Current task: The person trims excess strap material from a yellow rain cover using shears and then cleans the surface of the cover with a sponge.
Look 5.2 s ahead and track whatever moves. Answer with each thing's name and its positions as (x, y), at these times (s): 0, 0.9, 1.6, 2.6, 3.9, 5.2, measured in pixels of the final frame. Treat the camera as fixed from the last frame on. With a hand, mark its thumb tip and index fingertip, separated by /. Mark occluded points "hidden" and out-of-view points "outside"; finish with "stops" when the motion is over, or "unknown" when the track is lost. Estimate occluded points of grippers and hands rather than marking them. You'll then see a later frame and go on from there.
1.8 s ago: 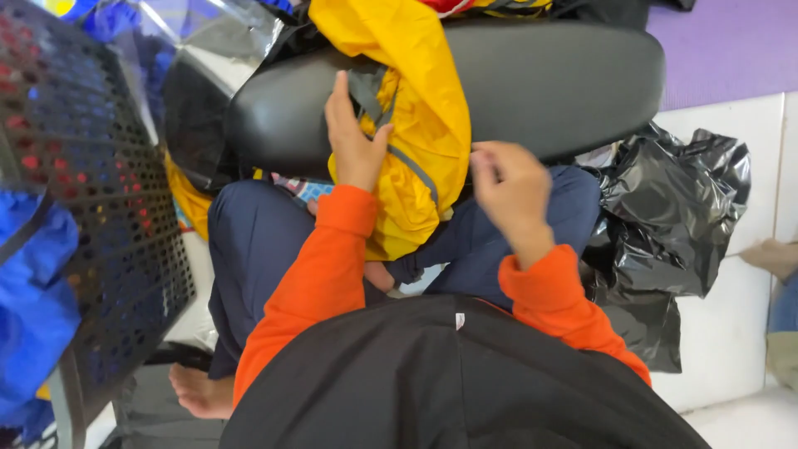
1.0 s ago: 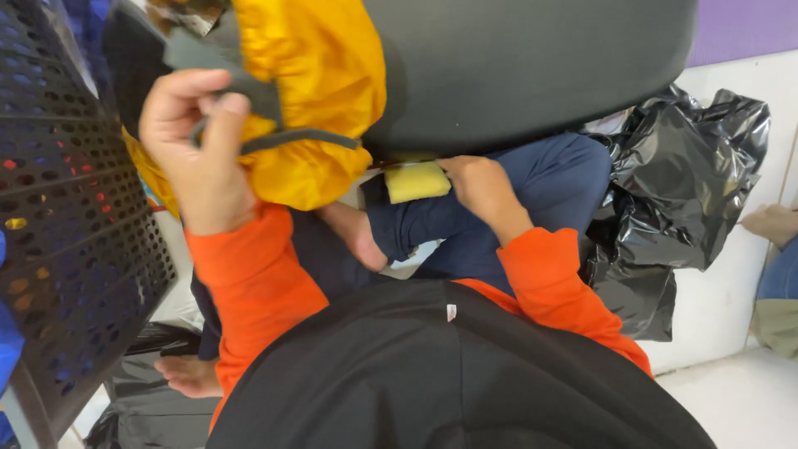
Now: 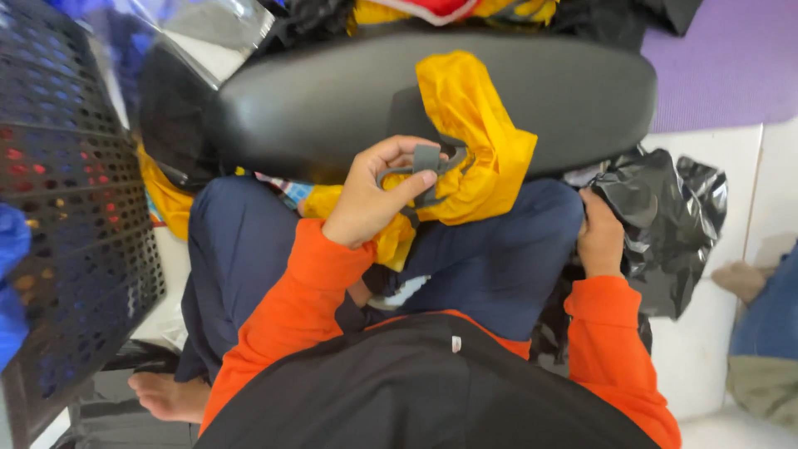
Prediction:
yellow rain cover with gray straps: (464, 162) (460, 167) (480, 126) (459, 84) (442, 62) (445, 66)
black-handled scissors: hidden hidden (570, 215) (541, 153) (470, 146) (466, 147)
left hand: (435, 170)/(439, 140) (442, 202)/(430, 170) (462, 153)/(449, 121) (456, 139)/(467, 125) (430, 123)/(425, 118) (425, 119)/(421, 115)
right hand: (583, 207)/(583, 190) (572, 262)/(576, 236) (524, 258)/(547, 178) (471, 168)/(499, 147) (513, 155)/(460, 194) (500, 158)/(454, 187)

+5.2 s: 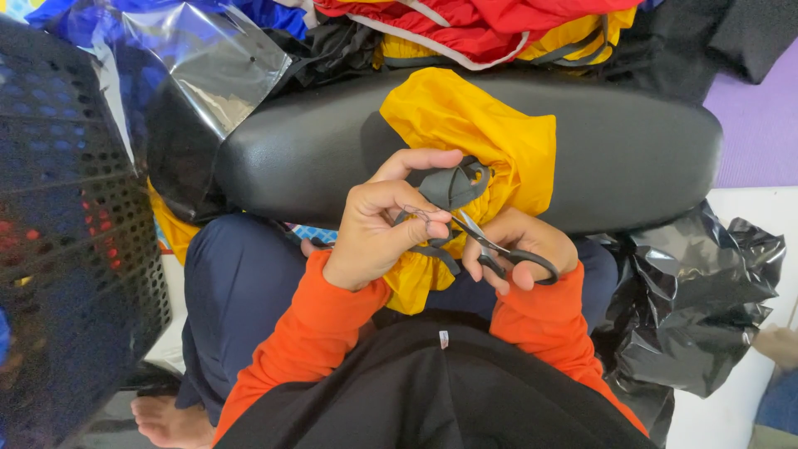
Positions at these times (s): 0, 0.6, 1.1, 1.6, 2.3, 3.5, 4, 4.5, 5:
yellow rain cover with gray straps: (474, 168) (474, 165) (472, 175) (449, 175) (453, 175) (445, 171) (446, 163) stops
black-handled scissors: (490, 246) (482, 239) (543, 203) (510, 177) (536, 164) (500, 233) (498, 235) (489, 236) (517, 247)
left hand: (446, 225)/(441, 221) (440, 230)/(439, 217) (451, 254)/(452, 239) (452, 339)/(495, 324) (450, 189)/(455, 147) (435, 194)/(465, 168) stops
right hand: (528, 280)/(472, 278) (505, 269)/(471, 267) (481, 208)/(518, 186) (485, 194)/(492, 172) (475, 179)/(516, 142) (526, 282)/(483, 256) (517, 275)/(481, 255) (501, 279)/(495, 263) (535, 299)/(486, 255)

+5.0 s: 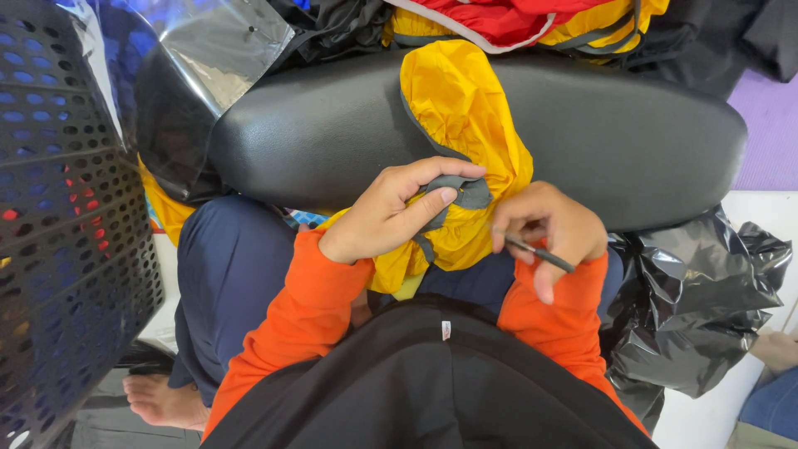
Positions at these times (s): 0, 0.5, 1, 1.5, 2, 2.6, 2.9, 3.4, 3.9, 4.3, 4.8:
black-handled scissors: (526, 247) (499, 205) (547, 171) (579, 178) (504, 210) (494, 199) (522, 194) (537, 198) (524, 198) (518, 207) (508, 204)
left hand: (448, 187)/(482, 167) (450, 183)/(479, 161) (469, 206)/(480, 180) (461, 192)/(465, 170) (454, 197)/(461, 168) (450, 186)/(455, 161) (449, 188)/(458, 157) (454, 203)/(467, 167) stops
right hand: (543, 303)/(493, 252) (467, 188)/(482, 178) (481, 192)/(509, 165) (511, 212)/(543, 171) (492, 229)/(513, 200) (491, 211)/(510, 189) (483, 200)/(509, 173) (481, 195)/(500, 162) (480, 177)/(494, 153) (472, 193)/(483, 159) (471, 192)/(479, 158)

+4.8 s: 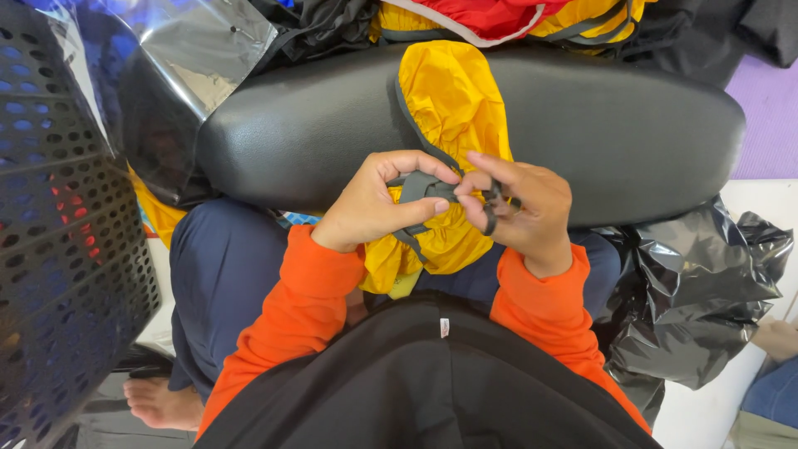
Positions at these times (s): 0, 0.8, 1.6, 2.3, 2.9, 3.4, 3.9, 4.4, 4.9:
yellow rain cover with gray straps: (451, 156) (450, 155) (453, 156) (447, 149) (449, 137) stops
black-handled scissors: (499, 202) (516, 209) (570, 183) (582, 154) (463, 211) (514, 193) (473, 205) (517, 210) (511, 234)
left hand: (448, 201)/(458, 170) (448, 197)/(460, 170) (430, 191)/(434, 141) (406, 175)/(417, 112) (398, 138)/(400, 91) (386, 126)/(380, 81) (392, 129)/(388, 88) (404, 198)/(385, 187) (413, 188)/(412, 172)
right hand: (462, 190)/(469, 156) (469, 191)/(486, 150) (501, 177)/(526, 138) (509, 159)/(553, 116) (411, 196)/(429, 171) (455, 199)/(476, 161) (441, 201)/(439, 178) (474, 242)/(477, 214) (493, 284)/(482, 229)

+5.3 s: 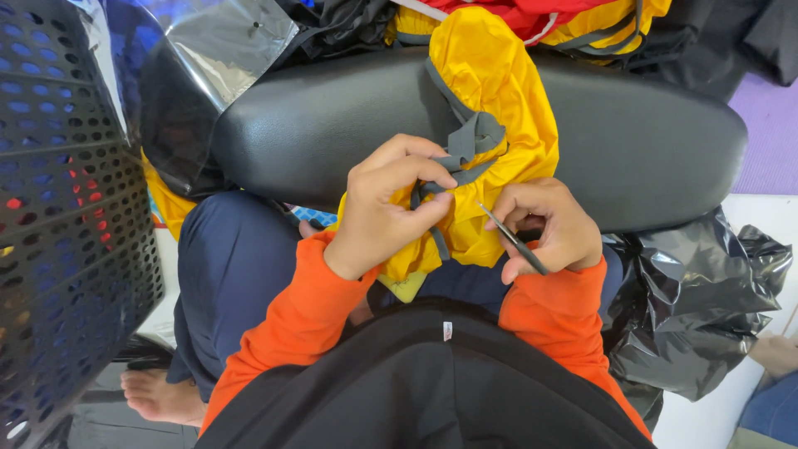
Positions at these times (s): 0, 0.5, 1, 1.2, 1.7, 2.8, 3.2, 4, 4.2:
black-handled scissors: (511, 237) (507, 227) (500, 227) (495, 227) (493, 227) (571, 214) (519, 187) (562, 182) (538, 185)
left hand: (447, 191)/(454, 183) (445, 190)/(458, 163) (440, 187)/(456, 165) (444, 189)/(463, 167) (440, 189)/(462, 177) (433, 177)/(449, 139) (447, 196)/(454, 150) (446, 192)/(461, 148) (441, 189)/(458, 142)
right hand: (502, 271)/(488, 234) (499, 272)/(489, 227) (502, 272)/(482, 234) (505, 273)/(475, 239) (513, 272)/(476, 243) (556, 272)/(524, 207) (475, 198)/(488, 175) (482, 213)/(505, 185) (487, 209)/(496, 181)

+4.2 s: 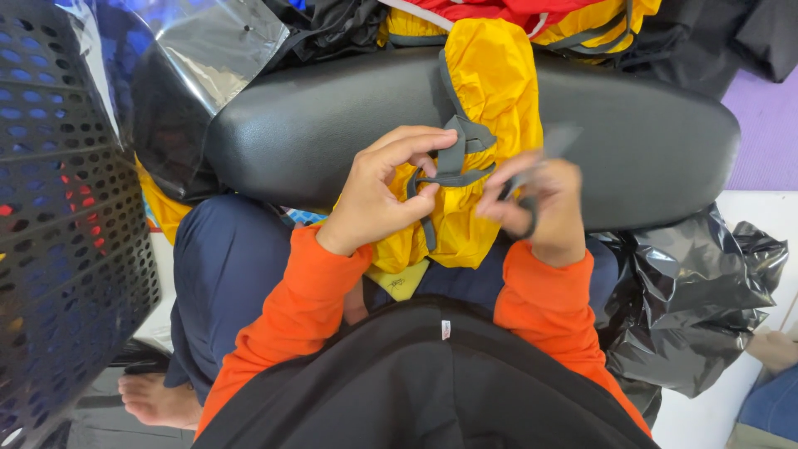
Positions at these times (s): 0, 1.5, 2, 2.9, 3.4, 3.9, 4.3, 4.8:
yellow rain cover with gray straps: (478, 150) (477, 149) (481, 152) (488, 150) (482, 136) (479, 134) stops
black-handled scissors: (534, 181) (503, 175) (582, 164) (550, 194) (500, 209) (489, 201) (482, 192) (537, 174)
left hand: (437, 187)/(452, 138) (472, 218)/(457, 121) (462, 186)/(463, 160) (466, 179)/(465, 154) (462, 172)/(452, 154) (460, 173)/(445, 158) (456, 172)/(439, 159) (456, 169)/(442, 150)
right hand: (483, 206)/(492, 178) (477, 172)/(486, 168) (502, 179)/(544, 154) (527, 226)/(516, 197) (490, 246)/(492, 236) (466, 234)/(489, 221) (467, 218)/(482, 201) (484, 207)/(502, 168)

